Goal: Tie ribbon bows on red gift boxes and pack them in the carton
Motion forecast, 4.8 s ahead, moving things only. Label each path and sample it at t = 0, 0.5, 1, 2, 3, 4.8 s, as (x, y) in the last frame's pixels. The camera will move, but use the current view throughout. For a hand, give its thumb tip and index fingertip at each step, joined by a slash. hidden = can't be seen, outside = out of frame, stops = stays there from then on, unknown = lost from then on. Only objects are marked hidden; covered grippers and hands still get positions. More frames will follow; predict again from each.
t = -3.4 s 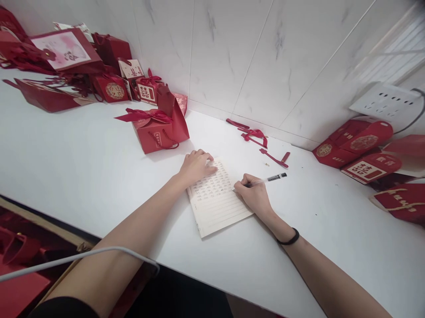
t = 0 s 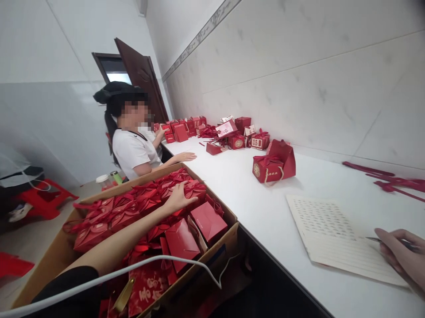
red gift box with gold rope handle: (268, 170) (268, 170) (268, 170) (268, 170) (268, 170) (168, 181)
left hand: (197, 197)/(189, 182) (199, 201)/(191, 187) (303, 188)/(306, 178) (362, 232)/(347, 218) (364, 233)/(346, 218) (158, 170)/(165, 174)

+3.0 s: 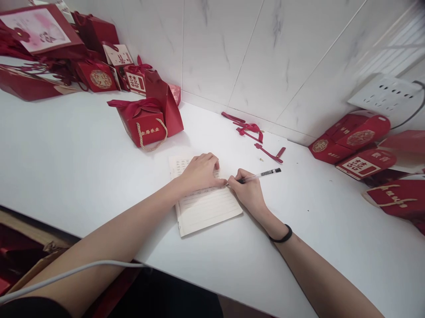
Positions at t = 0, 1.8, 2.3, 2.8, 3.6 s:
clear pen with black ends: (257, 176) (254, 180) (250, 179) (247, 179) (251, 174)
red gift box with gold rope handle: (146, 124) hidden outside outside hidden
red gable box with clear window: (167, 102) (167, 102) (167, 102) (167, 102) (163, 113)

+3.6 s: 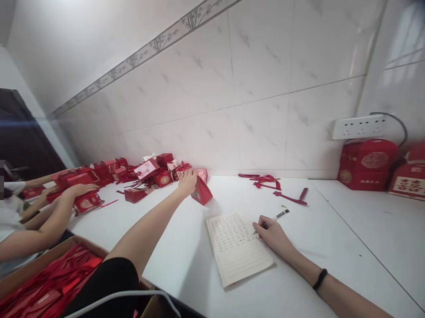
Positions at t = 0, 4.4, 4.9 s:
clear pen with black ends: (272, 221) (274, 233) (245, 265)
red gable box with clear window: (201, 190) (242, 214) (224, 218)
left hand: (190, 185)/(198, 172) (210, 194)/(213, 200) (194, 177)/(193, 181)
right hand: (254, 223)/(261, 231) (251, 215)/(256, 226) unknown

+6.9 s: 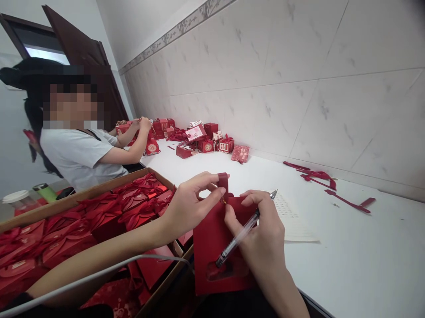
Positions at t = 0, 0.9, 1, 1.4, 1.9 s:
clear pen with black ends: (244, 232) (249, 237) (253, 240) (257, 243) (271, 242)
red gable box with clear window: (221, 247) (224, 249) (224, 251) (227, 254) (234, 262)
left hand: (223, 189)/(229, 185) (225, 195)/(233, 179) (226, 196)/(235, 180) (224, 202)/(236, 183) (221, 205)/(236, 184)
right hand: (236, 204)/(243, 206) (236, 203)/(245, 207) (236, 203)/(245, 207) (235, 202)/(245, 206) (235, 202)/(253, 209)

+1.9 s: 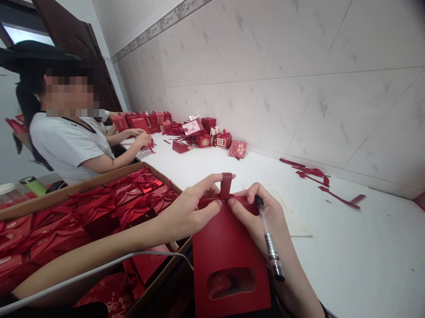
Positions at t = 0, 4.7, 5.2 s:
clear pen with black ends: (268, 238) hidden (271, 250)

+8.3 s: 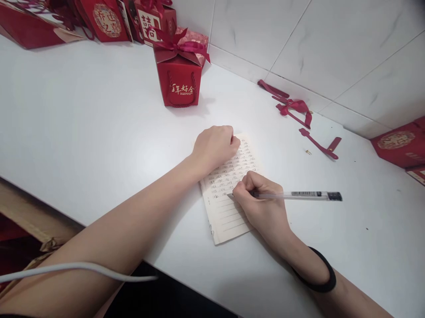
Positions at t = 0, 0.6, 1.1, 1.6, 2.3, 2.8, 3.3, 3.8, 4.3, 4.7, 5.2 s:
clear pen with black ends: (286, 195) (287, 190) (275, 201) (263, 191) (225, 264) hidden outside hidden hidden hidden hidden
red hexagonal gift box with bow and gold lettering: (179, 73) (179, 73) (179, 73) (172, 78) (87, 187) (108, 252) (94, 289) (79, 304) (100, 286) (96, 286) (116, 286)
left hand: (231, 139)/(228, 148) (227, 135)/(229, 139) (164, 88)/(137, 79) (170, 70)/(151, 39) (66, 226)/(11, 144) (95, 284)/(87, 170) (93, 255)/(102, 249) (93, 255)/(80, 268) (102, 268)/(80, 270) (98, 262)/(78, 273) (110, 253)/(95, 258)
right hand: (238, 187)/(257, 200) (254, 164)/(236, 181) (242, 168)/(229, 188) (233, 163)/(224, 184) (182, 245)/(190, 211) unknown

